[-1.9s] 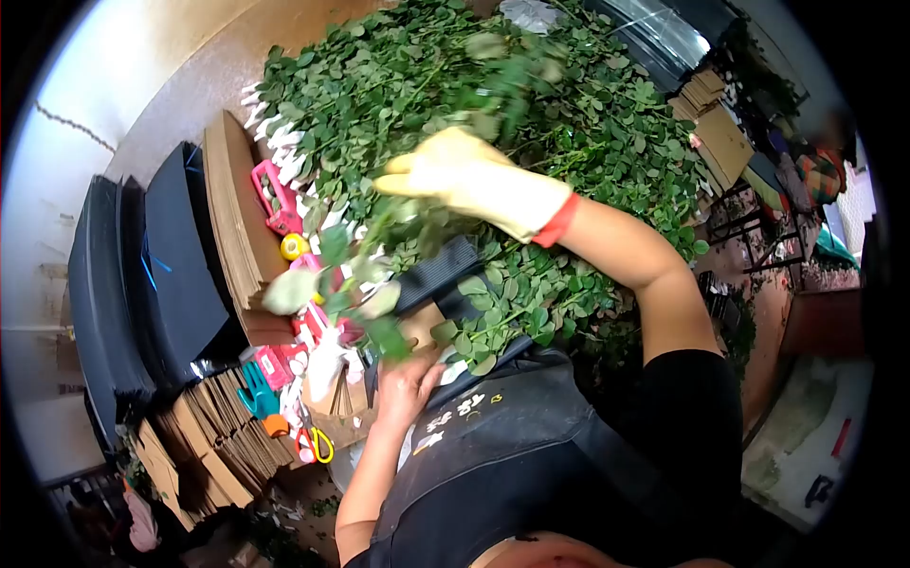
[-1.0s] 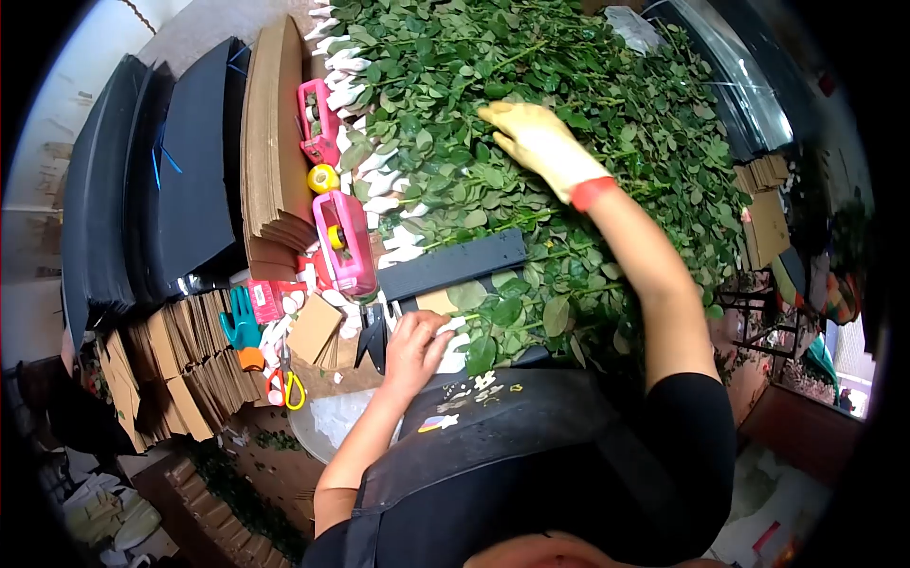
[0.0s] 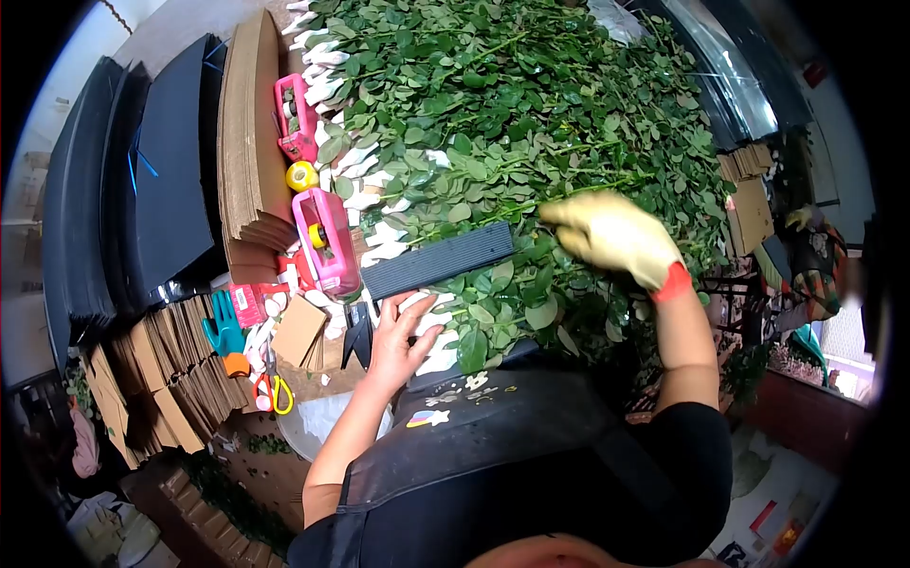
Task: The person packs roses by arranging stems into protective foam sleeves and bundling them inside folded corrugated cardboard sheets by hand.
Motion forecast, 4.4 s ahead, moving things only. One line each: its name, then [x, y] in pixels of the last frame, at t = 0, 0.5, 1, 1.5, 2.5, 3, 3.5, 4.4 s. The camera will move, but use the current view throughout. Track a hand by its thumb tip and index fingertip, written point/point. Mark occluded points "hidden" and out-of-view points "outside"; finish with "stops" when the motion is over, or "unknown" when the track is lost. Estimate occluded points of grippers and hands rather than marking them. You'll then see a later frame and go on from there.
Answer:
pale pink rose with leafy stem: hidden [441, 100] [514, 264] [471, 292] [456, 291] [450, 285] stops
white foam bud sleeve: hidden [361, 151] [405, 300] [423, 291] [380, 323] hidden hidden hidden
left hand: [440, 331]/[431, 297] [438, 330]/[419, 301] [437, 332]/[414, 303] [437, 327]/[419, 304] [345, 333]/[358, 331] [415, 313]/[404, 304] [408, 317]/[405, 318] [388, 316]/[387, 318]
right hand: [563, 230]/[551, 215] [458, 95]/[448, 84] [575, 245]/[544, 225] [539, 292]/[529, 254] [449, 292]/[463, 283] [449, 295]/[458, 276] stops

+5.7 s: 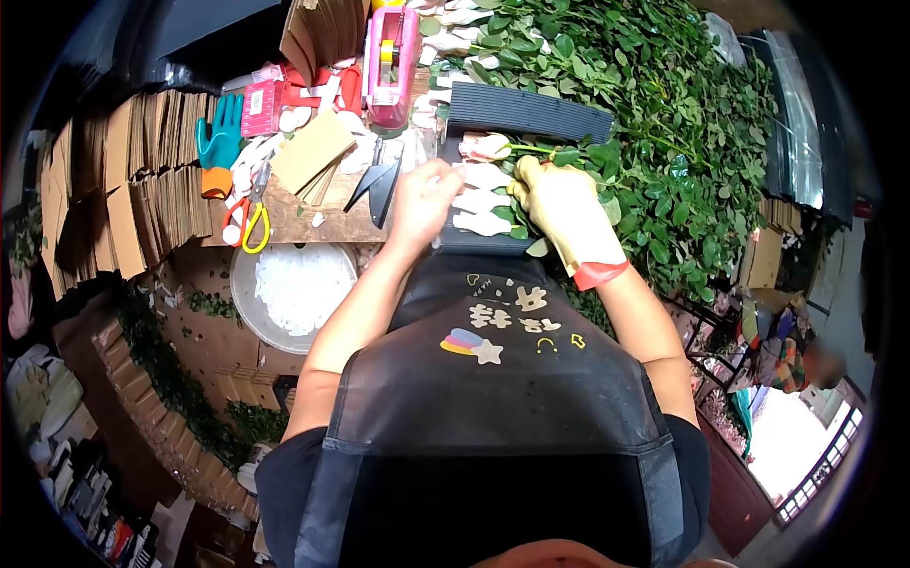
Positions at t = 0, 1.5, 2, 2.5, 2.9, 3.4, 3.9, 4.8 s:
pale pink rose with leafy stem: hidden [522, 164] [522, 164] [522, 144] [541, 182] [551, 177] [556, 184] [554, 199]
left hand: [463, 169]/[460, 188] [423, 215]/[402, 225] [441, 199]/[444, 218] [339, 259]/[320, 248] [534, 209]/[526, 167] [546, 197]/[536, 167] [555, 207]/[543, 165] [533, 215]/[529, 196]
right hand: [510, 184]/[530, 180] [522, 218]/[537, 211] [511, 225]/[520, 219] [506, 167]/[517, 152] [537, 183]/[527, 177] [543, 178]/[530, 174] [553, 185]/[542, 174] [552, 201]/[542, 191]

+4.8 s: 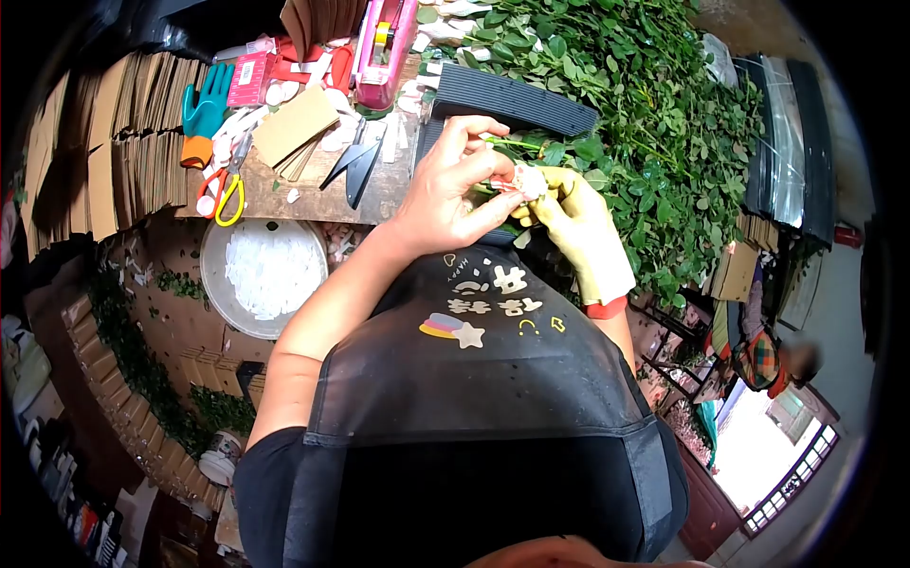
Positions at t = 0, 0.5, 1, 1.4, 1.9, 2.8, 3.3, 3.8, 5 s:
pale pink rose with leafy stem: [533, 185] [518, 184] [511, 188] [534, 180] [528, 185] [503, 147] [509, 158] stops
left hand: [512, 196]/[510, 177] [503, 192]/[501, 188] [455, 148]/[460, 151] [515, 183]/[513, 141] [508, 181]/[512, 167] [388, 193]/[378, 181] [429, 179]/[441, 133] [455, 210]/[435, 131] [472, 181]/[455, 156]
right hand: [531, 187]/[522, 177] [522, 192]/[511, 175] [509, 200]/[509, 178] [534, 182]/[525, 173] [534, 188]/[524, 179] [506, 160]/[508, 126] [494, 212]/[503, 204] [491, 212]/[492, 209] [520, 187]/[517, 168]

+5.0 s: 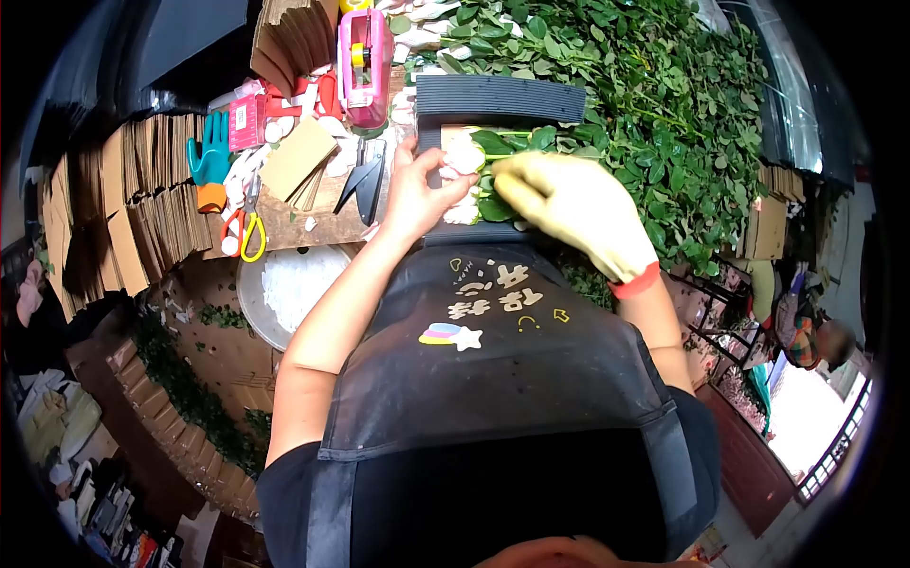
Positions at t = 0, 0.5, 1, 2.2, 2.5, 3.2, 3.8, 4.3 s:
black corrugated wrapping sheet: [498, 102] [498, 102] [498, 102] [498, 102] [498, 102] [498, 102] [510, 164] [493, 180]
small brown cardboard piece: [297, 156] [297, 156] [297, 156] [297, 156] [304, 148] [478, 172] [479, 170] hidden
left hand: [473, 183]/[453, 161] [470, 185]/[447, 164] [471, 163]/[450, 145] [387, 158]/[366, 137] [305, 176]/[271, 135] [470, 186]/[479, 143] [472, 210]/[479, 138] [467, 161]/[476, 141]
right hand: [514, 185]/[510, 165] [498, 159]/[501, 137] [499, 168]/[496, 157] [509, 154]/[497, 118] [512, 171]/[500, 138] [489, 167]/[503, 183] [543, 259]/[544, 225] [494, 159]/[507, 151]

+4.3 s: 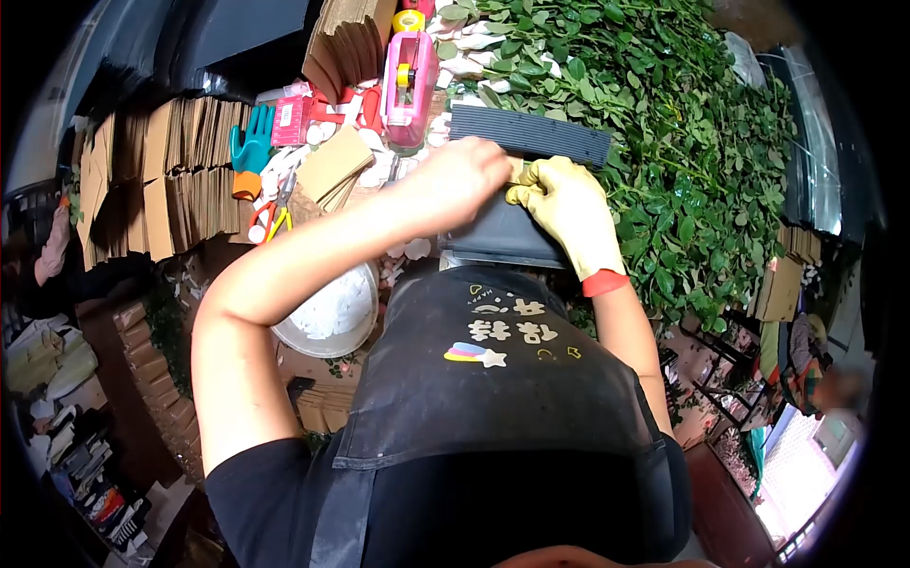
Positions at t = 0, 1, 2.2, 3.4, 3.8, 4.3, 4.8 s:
black corrugated wrapping sheet: [512, 213] [510, 201] [508, 198] [500, 199] [494, 201] [528, 206] [519, 205]
black stapler: [392, 193] [392, 193] [413, 206] [431, 158] [407, 162] [610, 214] [585, 255]
left hand: [490, 192]/[501, 174] [434, 225]/[427, 200] [399, 247]/[399, 218] [412, 140]/[413, 132] [374, 173]/[376, 144] [515, 249]/[550, 168] [532, 245]/[554, 186]
right hand: [516, 193]/[529, 187] [528, 228]/[509, 187] [539, 228]/[506, 187] [537, 226]/[506, 187] [512, 246]/[508, 193] [583, 241]/[598, 218] [595, 300]/[612, 261]

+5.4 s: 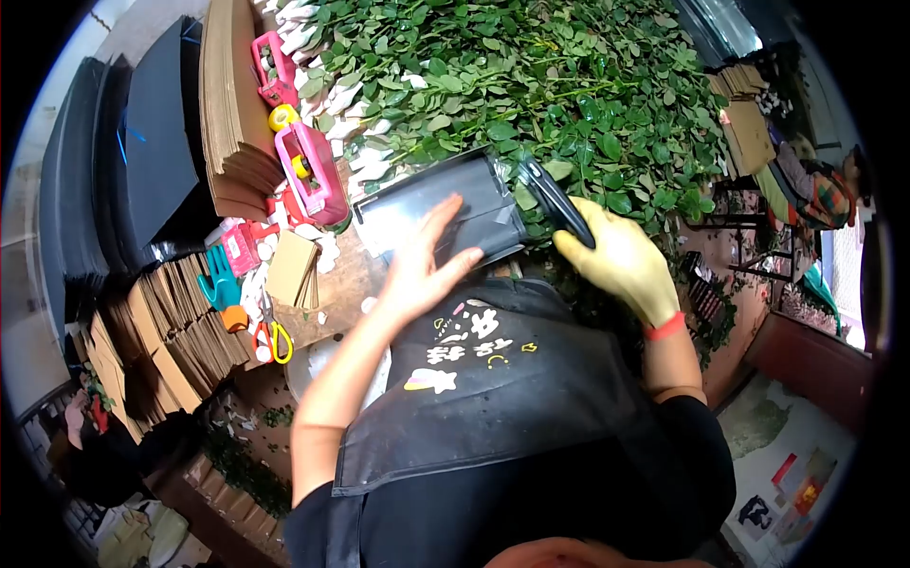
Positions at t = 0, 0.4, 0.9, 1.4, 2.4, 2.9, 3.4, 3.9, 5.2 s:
black stapler: [556, 202] [343, 256] stops
left hand: [480, 260]/[457, 200] [368, 266]/[330, 241] [498, 196]/[474, 167] [542, 220]/[523, 162] [303, 175]/[303, 188] [330, 223]/[324, 231] [407, 240]/[390, 262] [301, 183]/[309, 196] [490, 128]/[501, 92]
right hand: [554, 244]/[558, 206] [523, 237]/[538, 224] [539, 235]/[532, 225] [580, 177]/[572, 163] [471, 252]/[451, 253] [482, 237]/[462, 238] [465, 243]/[448, 244] [396, 264]/[384, 255] [559, 236]/[563, 253]

